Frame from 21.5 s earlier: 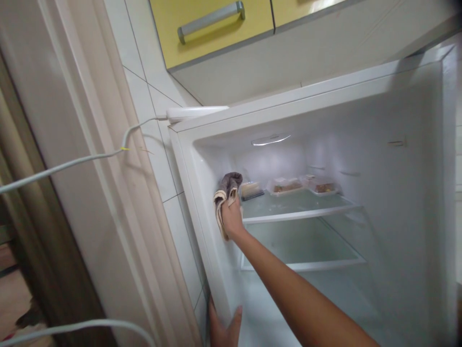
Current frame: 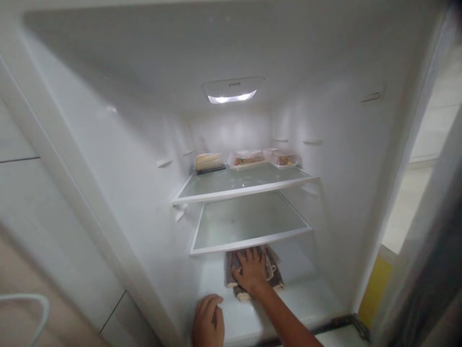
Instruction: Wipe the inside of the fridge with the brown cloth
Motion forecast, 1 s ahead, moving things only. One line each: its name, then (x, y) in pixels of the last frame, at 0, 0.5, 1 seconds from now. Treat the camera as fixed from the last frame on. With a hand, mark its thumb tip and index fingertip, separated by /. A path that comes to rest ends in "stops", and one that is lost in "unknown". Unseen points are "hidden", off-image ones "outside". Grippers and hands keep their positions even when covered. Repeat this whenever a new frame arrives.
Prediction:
brown cloth with cream edging: (253, 270) (238, 248) (276, 246)
right hand: (233, 270)/(237, 254) (227, 246)/(229, 239) (268, 240)/(270, 237)

